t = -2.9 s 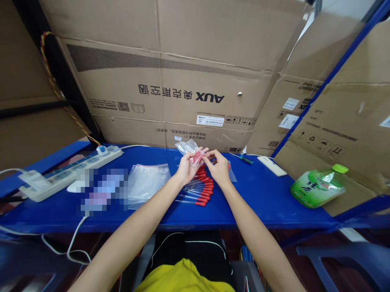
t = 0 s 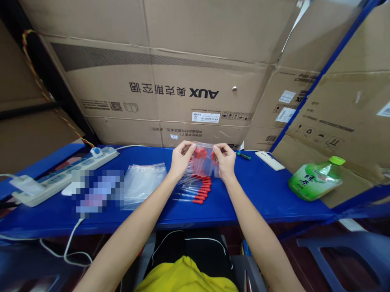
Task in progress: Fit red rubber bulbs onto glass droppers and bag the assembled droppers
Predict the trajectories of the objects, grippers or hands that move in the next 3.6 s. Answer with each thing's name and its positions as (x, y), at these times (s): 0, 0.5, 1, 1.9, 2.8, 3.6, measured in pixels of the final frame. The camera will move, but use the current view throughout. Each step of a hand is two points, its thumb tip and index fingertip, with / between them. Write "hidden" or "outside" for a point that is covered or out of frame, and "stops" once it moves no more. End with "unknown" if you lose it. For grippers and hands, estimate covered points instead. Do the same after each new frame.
clear zip bag of red-bulb droppers: (200, 160) (197, 166) stops
left hand: (196, 145)/(196, 148) (201, 149)/(201, 152) (202, 151)/(201, 154) (202, 152)/(202, 154) (200, 149)/(199, 152) (201, 149)/(199, 152)
right hand: (213, 147)/(214, 149) (204, 153)/(205, 154) (202, 155)/(203, 155) (203, 154)/(203, 156) (206, 152)/(208, 156) (207, 150)/(208, 154)

